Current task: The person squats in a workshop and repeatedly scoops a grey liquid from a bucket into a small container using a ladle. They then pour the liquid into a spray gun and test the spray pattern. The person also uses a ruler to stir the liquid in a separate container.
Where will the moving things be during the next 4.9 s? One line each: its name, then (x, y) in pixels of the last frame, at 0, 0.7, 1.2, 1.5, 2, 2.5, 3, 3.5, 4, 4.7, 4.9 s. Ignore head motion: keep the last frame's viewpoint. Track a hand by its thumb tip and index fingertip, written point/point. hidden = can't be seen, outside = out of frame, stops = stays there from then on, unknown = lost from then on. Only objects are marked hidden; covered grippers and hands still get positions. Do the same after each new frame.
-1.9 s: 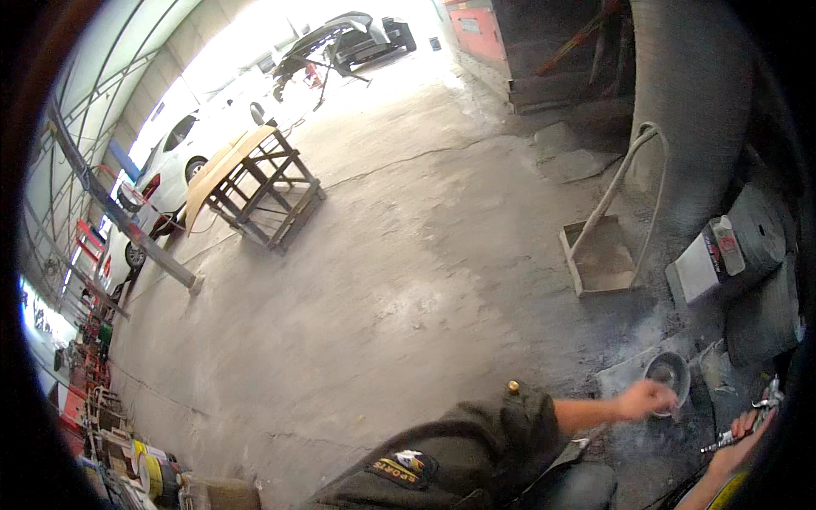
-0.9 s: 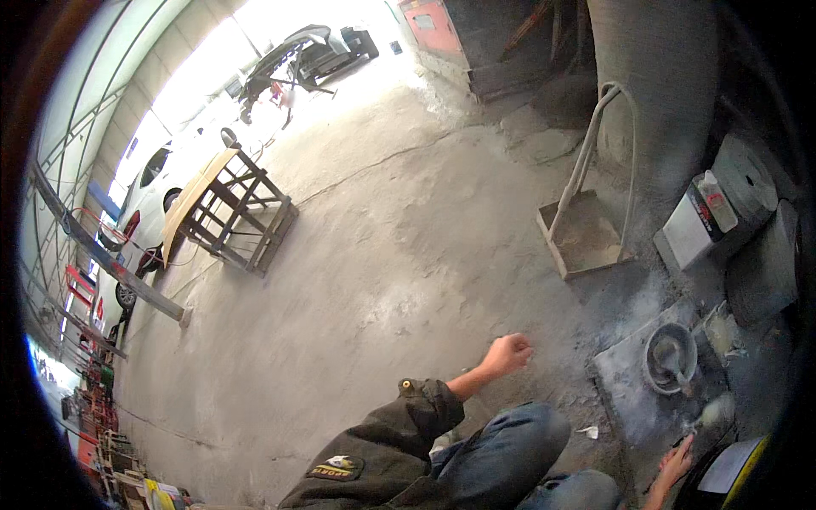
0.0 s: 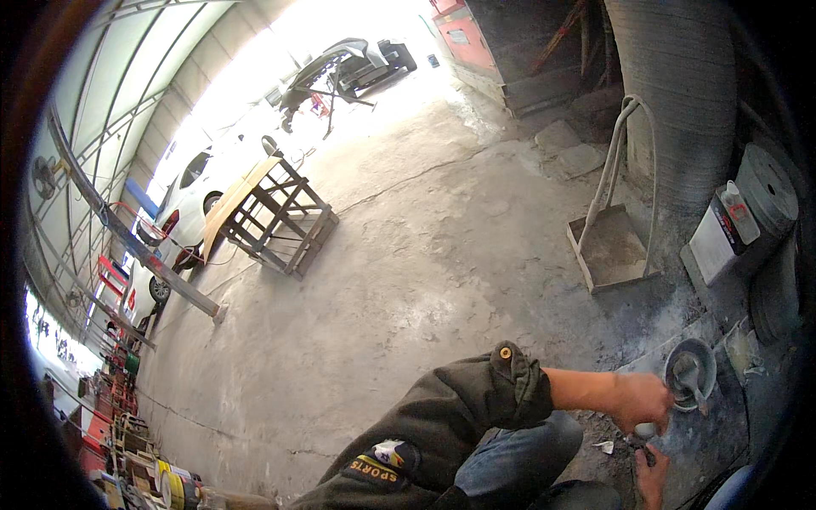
metal spray gun with cup: (641, 441) (655, 444) (656, 429) (656, 440) (709, 429) (726, 401) (736, 390) (687, 464) (678, 441) stops
small round cup lid: hidden hidden (664, 393) (670, 409) (693, 369) (689, 369) (689, 355) (675, 347) (677, 354) (680, 365) (674, 369)
left hand: (634, 435)/(654, 422) (640, 422)/(662, 396) (654, 418)/(668, 386) (671, 394)/(656, 389) (684, 365)/(683, 366) (683, 369)/(688, 360) (685, 359)/(691, 350) (667, 341)/(663, 342) (680, 359)/(679, 359) (676, 358)/(681, 355) (670, 364)/(676, 358)
right hand: (641, 451)/(653, 443) (650, 449)/(659, 445) (649, 442)/(659, 436) (655, 451)/(666, 446) (698, 448)/(709, 444) (714, 421)/(737, 409) (723, 414)/(751, 394) (674, 483)/(696, 471) (699, 417)/(708, 405) (697, 394)/(702, 393) (697, 396)/(702, 394)

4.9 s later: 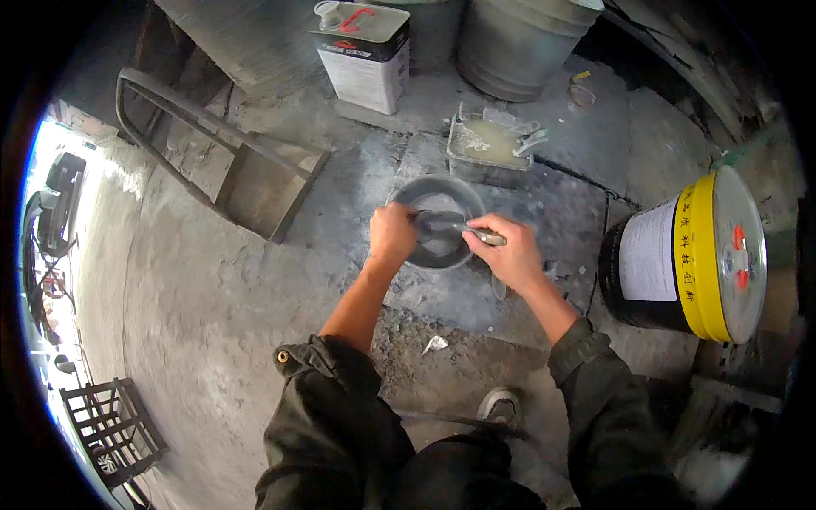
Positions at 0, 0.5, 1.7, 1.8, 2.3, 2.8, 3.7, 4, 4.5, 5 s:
metal spray gun with cup: (501, 287) (501, 287) (501, 287) (501, 287) (501, 287) (501, 287) (501, 287) (501, 287) (550, 276) (586, 260)
small round cup lid: (422, 224) (431, 219) hidden hidden (433, 216) (433, 220) (360, 267) (373, 275) stops
paintbrush with wooden handle: (462, 229) (470, 226) (470, 238) (475, 237) (467, 232) (479, 216) (447, 234) (454, 244) stops
left hand: (411, 226)/(414, 213) (410, 219)/(416, 207) (444, 220)/(443, 202) (443, 220)/(440, 202) (420, 228)/(429, 205) (422, 231)/(430, 207) (355, 277)/(347, 259) (369, 283)/(362, 266) (299, 296)/(333, 287) (388, 320)/(398, 287)
right hand: (468, 238)/(475, 228) (469, 234)/(477, 225) (483, 232)/(487, 227) (484, 235)/(489, 231) (474, 236)/(478, 226) (497, 215)/(498, 221) (454, 240)/(460, 229) (464, 264)/(467, 233) (569, 304)/(581, 289) (554, 311)/(560, 306)

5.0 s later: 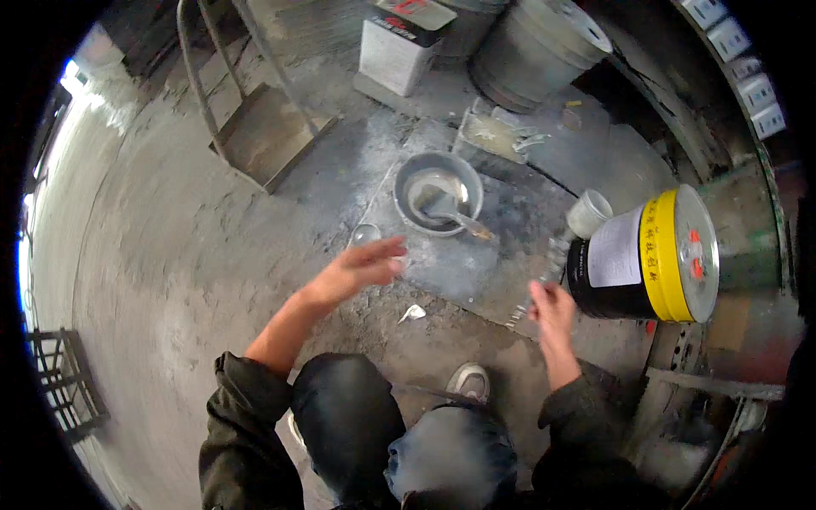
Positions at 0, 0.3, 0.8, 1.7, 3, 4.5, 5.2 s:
metal spray gun with cup: (562, 247) (432, 184) (389, 166) (393, 176) (375, 177) (375, 174) (363, 174)
paintbrush with wooden handle: (454, 214) (454, 214) (461, 196) (464, 201) (466, 196) (467, 183) (469, 185)
left hand: (396, 266)/(402, 241) (432, 244)/(429, 229) (384, 194)/(384, 214) (392, 195)/(394, 216) (361, 193)/(361, 218) (366, 190)/(368, 217) (354, 189)/(353, 217)
right hand: (533, 286)/(535, 286) (414, 270)/(427, 248) (456, 195)/(466, 190) (470, 197)/(465, 205) (453, 199)/(458, 198) (472, 187)/(459, 194) (476, 179)/(467, 186)

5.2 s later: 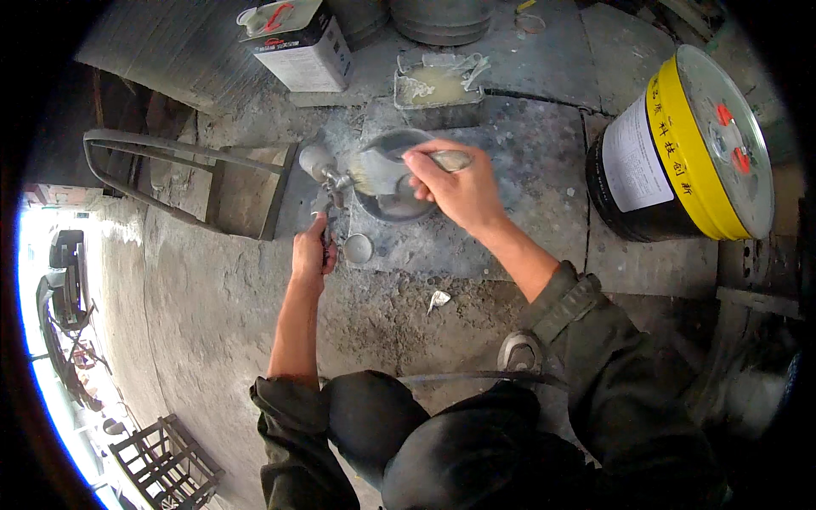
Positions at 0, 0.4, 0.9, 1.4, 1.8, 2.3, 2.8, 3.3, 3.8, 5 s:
metal spray gun with cup: (328, 191) (344, 179) (346, 179) (355, 227) (368, 217) (357, 229) (353, 232) (342, 227) (321, 200) (331, 201)
paintbrush with wooden handle: (398, 170) (400, 174) (431, 156) (412, 164) (399, 177) (415, 158) (387, 166) (416, 159) (424, 162) (420, 168)
left hand: (320, 213)/(331, 239) (346, 212)/(340, 231) (327, 218)/(314, 224) (319, 247)/(309, 229) (324, 237)/(317, 222) (323, 245)/(303, 227) (327, 244)/(310, 232) (318, 251)/(298, 231) (299, 235)/(295, 246) (312, 221)/(325, 252)
right hand: (408, 157)/(408, 166) (418, 153)/(419, 164) (431, 150)/(444, 153) (416, 161)/(420, 154) (402, 168)/(407, 170) (423, 154)/(433, 150) (394, 128)/(403, 147) (416, 135)/(428, 145) (420, 166)/(432, 159) (445, 140)/(444, 152)

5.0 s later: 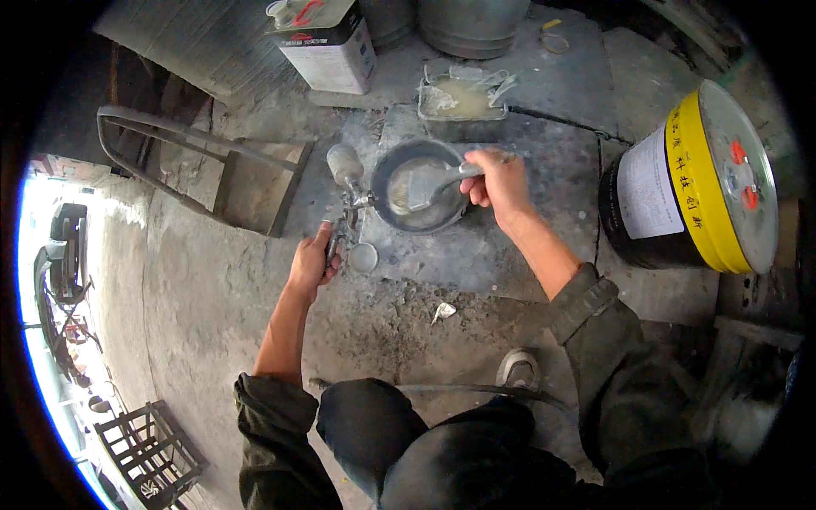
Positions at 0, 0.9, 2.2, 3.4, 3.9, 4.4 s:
metal spray gun with cup: (348, 203) (360, 239) (350, 206) (357, 209) (336, 216) (329, 222)
paintbrush with wooden handle: (441, 180) (405, 176) (456, 190) (408, 178) (450, 166) (447, 177)
left hand: (327, 222)/(337, 254) (339, 245)/(324, 258) (325, 233)/(345, 255) (359, 251)/(350, 227) (330, 267)/(318, 243) (323, 269)/(313, 257)
right hand: (469, 154)/(467, 166) (417, 155)/(427, 159) (459, 179)/(466, 186) (431, 153)/(438, 164) (455, 144)/(467, 152) (455, 157)/(461, 170)

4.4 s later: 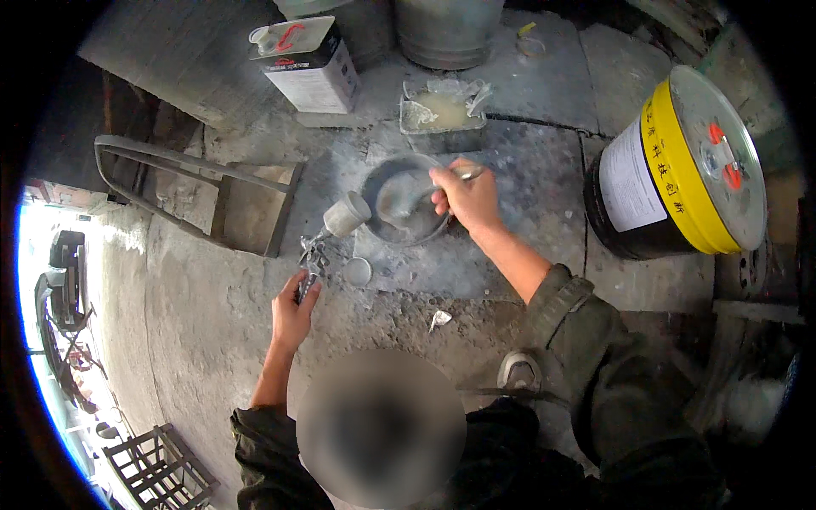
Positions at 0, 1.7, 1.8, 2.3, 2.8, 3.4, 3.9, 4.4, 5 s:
metal spray gun with cup: (320, 242) (308, 179) (302, 180) (329, 294) (382, 336) (420, 328) (432, 331) (429, 341) (429, 342)
black and yellow drum with red handle: (676, 168) (676, 168) (676, 168) (676, 168) (664, 180) (645, 255) (509, 347) (505, 330) (508, 325)
left hand: (317, 288)/(307, 277) (273, 230)/(270, 205) (272, 233)/(266, 209) (329, 341)/(330, 336) (377, 358)/(363, 346) (407, 362)/(401, 350) (415, 369)/(411, 357) (415, 374)/(410, 364) (416, 377)/(411, 366)
right hand: (434, 171)/(441, 182) (442, 201)/(438, 188) (444, 192)/(442, 181) (561, 159)/(555, 145) (714, 113)/(713, 128) (698, 183)/(702, 211) (512, 307)/(511, 342) (464, 324)/(464, 350) (456, 322)/(457, 345)

